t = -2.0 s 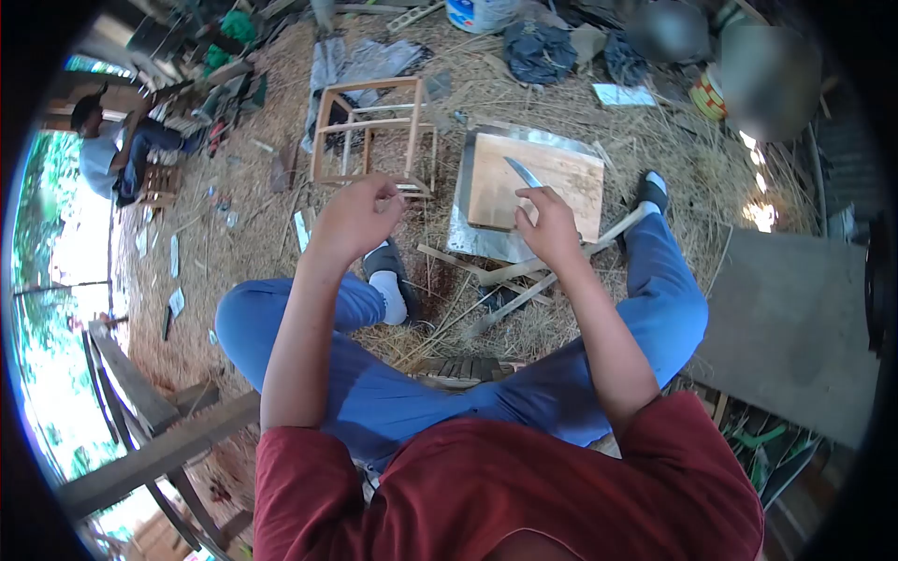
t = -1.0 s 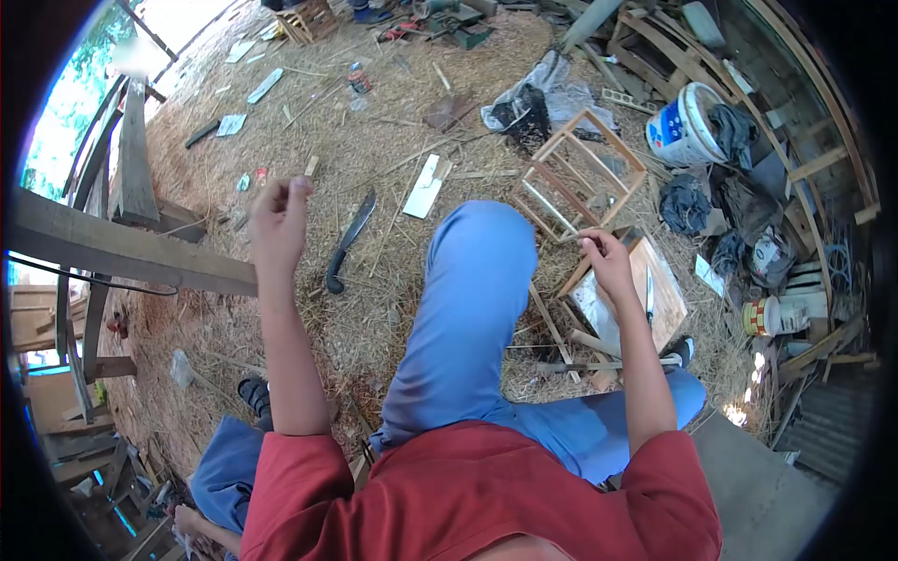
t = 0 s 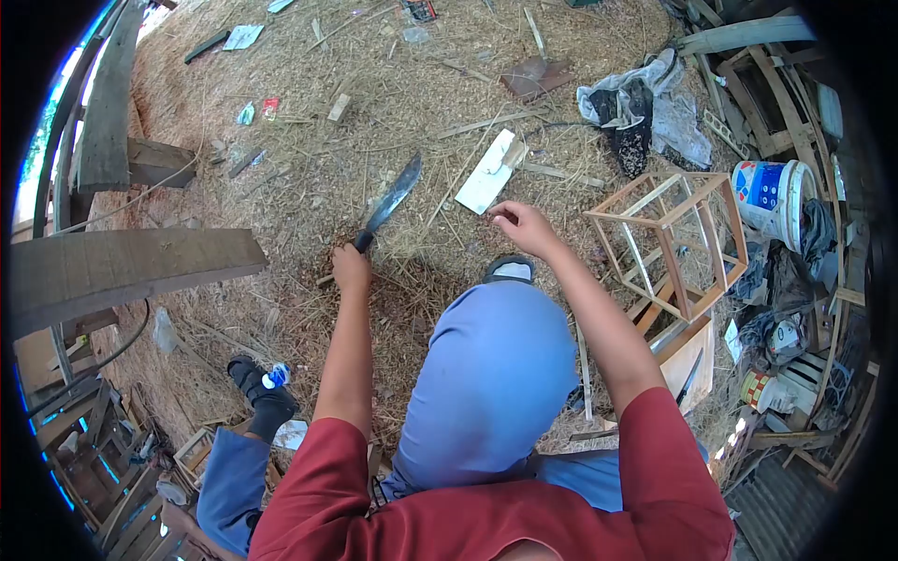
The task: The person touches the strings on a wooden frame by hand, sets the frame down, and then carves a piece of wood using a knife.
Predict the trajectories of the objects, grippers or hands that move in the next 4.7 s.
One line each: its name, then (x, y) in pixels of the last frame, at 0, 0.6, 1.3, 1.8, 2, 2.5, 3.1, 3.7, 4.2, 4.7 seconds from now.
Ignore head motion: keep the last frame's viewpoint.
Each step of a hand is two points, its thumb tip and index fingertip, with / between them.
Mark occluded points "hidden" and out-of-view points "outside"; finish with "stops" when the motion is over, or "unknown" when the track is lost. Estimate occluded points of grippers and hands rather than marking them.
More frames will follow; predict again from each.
black-handled machete: (384, 209) (407, 193) (690, 141) (786, 533) (757, 495) (725, 470) (712, 466) (722, 470) (714, 423) (699, 393)
flat pointed wooden strip: (616, 407) (616, 407) (616, 407) (616, 407) (616, 407) (616, 407) (632, 418) (677, 405) (709, 327) (727, 259)
left hand: (363, 253)/(352, 253) (410, 224)/(400, 218) (533, 117)/(513, 105) (764, 516)/(769, 523) (728, 497)/(727, 503) (661, 434)/(670, 420) (608, 432)/(616, 420) (664, 425)/(669, 412) (678, 377)/(681, 371) (703, 319)/(703, 305)
right hand: (496, 220)/(493, 213) (524, 229)/(520, 223) (697, 331)/(691, 315) (768, 498)/(757, 480) (754, 491)/(738, 484) (723, 473)/(720, 472) (707, 472)/(705, 470) (713, 478)/(712, 476) (699, 441)/(698, 438) (680, 413)/(684, 414)

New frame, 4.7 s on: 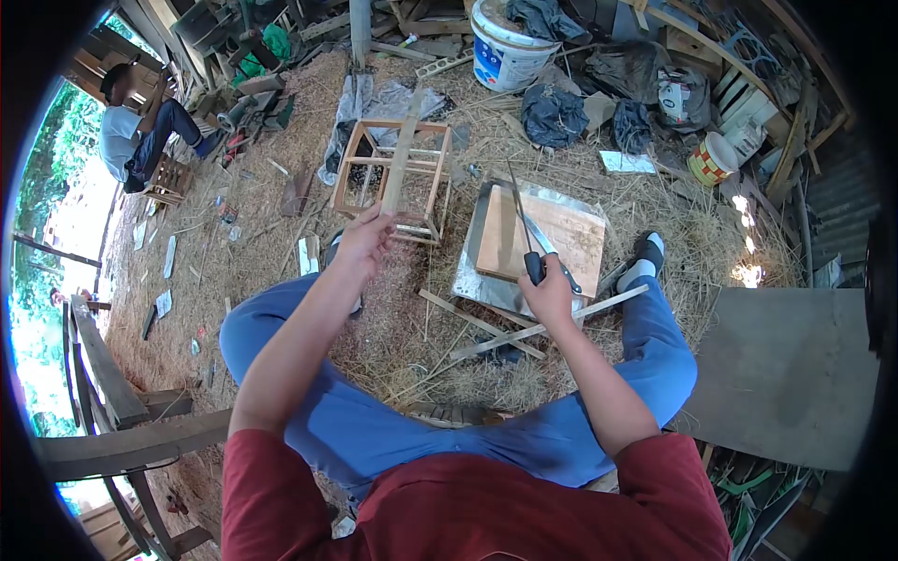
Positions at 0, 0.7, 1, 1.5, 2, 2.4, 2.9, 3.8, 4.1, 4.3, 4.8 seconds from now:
black-handled machete: (528, 241) (504, 220) (504, 221) (504, 222) (505, 223) (504, 222) (511, 221) (618, 216) (664, 220) (597, 217) (529, 231)
flat pointed wooden strip: (401, 154) (407, 158) (409, 163) (409, 160) (408, 158) (409, 152) (409, 141) (505, 222) (515, 236) (508, 237) (502, 239)
small black-handled kitchen knife: (551, 252) (551, 252) (551, 252) (551, 252) (551, 252) (551, 252) (551, 252) (603, 217) (610, 232) (615, 242) (615, 242)
left hand: (392, 212)/(395, 203) (393, 207)/(389, 205) (385, 217)/(379, 216) (387, 214)/(384, 216) (386, 216)/(371, 215) (395, 209)/(393, 203) (408, 178)/(395, 178) (468, 245)/(462, 242) (481, 254)/(472, 247) (471, 253)/(462, 249) (464, 256)/(456, 254)
right hand: (526, 275)/(541, 271) (506, 277)/(521, 259) (505, 276)/(520, 259) (505, 278)/(521, 259) (506, 280)/(522, 260) (506, 280)/(523, 261) (518, 276)/(535, 264) (612, 257)/(620, 259) (626, 252)/(638, 257) (580, 251)/(588, 259) (535, 267)/(548, 279)

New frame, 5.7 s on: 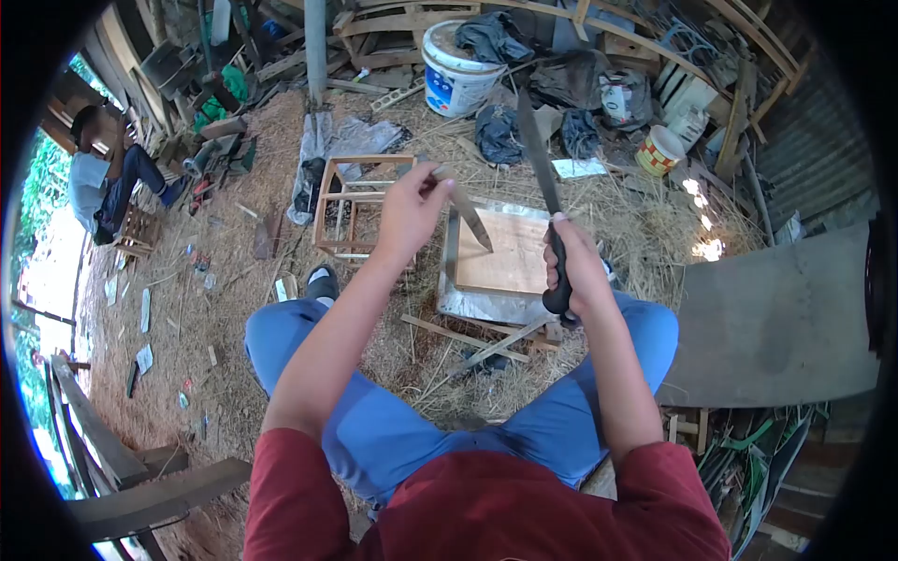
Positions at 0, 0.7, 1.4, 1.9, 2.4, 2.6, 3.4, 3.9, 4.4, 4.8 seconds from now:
black-handled machete: (546, 196) (529, 148) (526, 167) (486, 256) (474, 256) (472, 254) (472, 256) (470, 266) stops
flat pointed wooden strip: (466, 210) (495, 198) (451, 258) (445, 279) (412, 283) (410, 285) stops
left hand: (446, 185)/(440, 171) (492, 172)/(486, 153) (484, 216)/(470, 201) (449, 282)/(444, 274) (448, 266)/(442, 266) stops
right hand: (553, 220)/(546, 244) (539, 196)/(532, 217) (538, 211)/(538, 235) (501, 281)/(505, 304) (487, 291)/(494, 303) (485, 291)/(492, 302) (485, 293)/(492, 307) (485, 297)/(492, 312) stops

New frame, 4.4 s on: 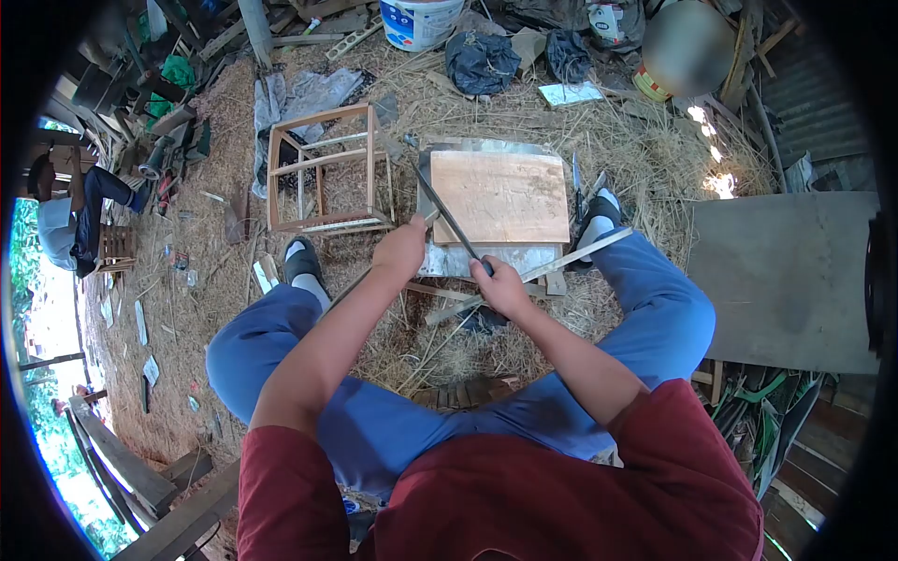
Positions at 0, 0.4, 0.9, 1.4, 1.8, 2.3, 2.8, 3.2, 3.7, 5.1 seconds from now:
flat pointed wooden strip: (382, 262) (380, 261) (383, 257) (381, 258) (379, 260) (387, 256) (387, 254) (391, 250) (406, 240) (414, 245)

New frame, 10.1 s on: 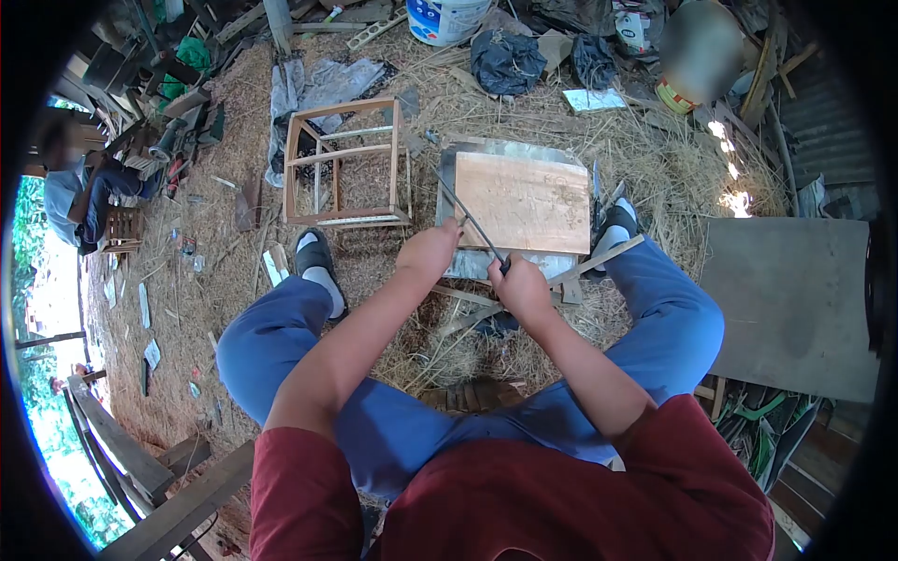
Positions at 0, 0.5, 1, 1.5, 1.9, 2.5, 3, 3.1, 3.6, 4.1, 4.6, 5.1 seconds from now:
black-handled machete: (474, 224) (475, 221) (476, 229) (472, 205) (469, 204) (477, 218) (512, 189) (511, 188) (472, 157) (459, 160) (500, 154) (470, 154)
flat pointed wooden strip: (436, 243) (440, 242) (444, 235) (438, 238) (439, 241) (440, 241) (421, 232) (383, 215) (315, 186) (291, 168) (286, 171) (271, 175)
left hand: (459, 234)/(445, 234) (460, 229)/(451, 234) (457, 232)/(445, 232) (458, 227)/(448, 229) (457, 225)/(448, 230) (458, 225)/(447, 232) (388, 130)/(426, 152) (310, 112)/(359, 122) (169, 137)/(198, 123) (161, 134)/(189, 118) (147, 154)/(177, 135) (133, 158)/(184, 127)
right hand: (496, 262)/(509, 272) (494, 255)/(505, 267) (489, 253)/(503, 265) (490, 243)/(500, 255) (487, 242)/(496, 254) (492, 251)/(498, 261) (505, 214)/(504, 238) (497, 209)/(500, 233) (462, 218)/(459, 246) (452, 203)/(447, 216) (471, 201)/(469, 201) (448, 219)/(453, 215)

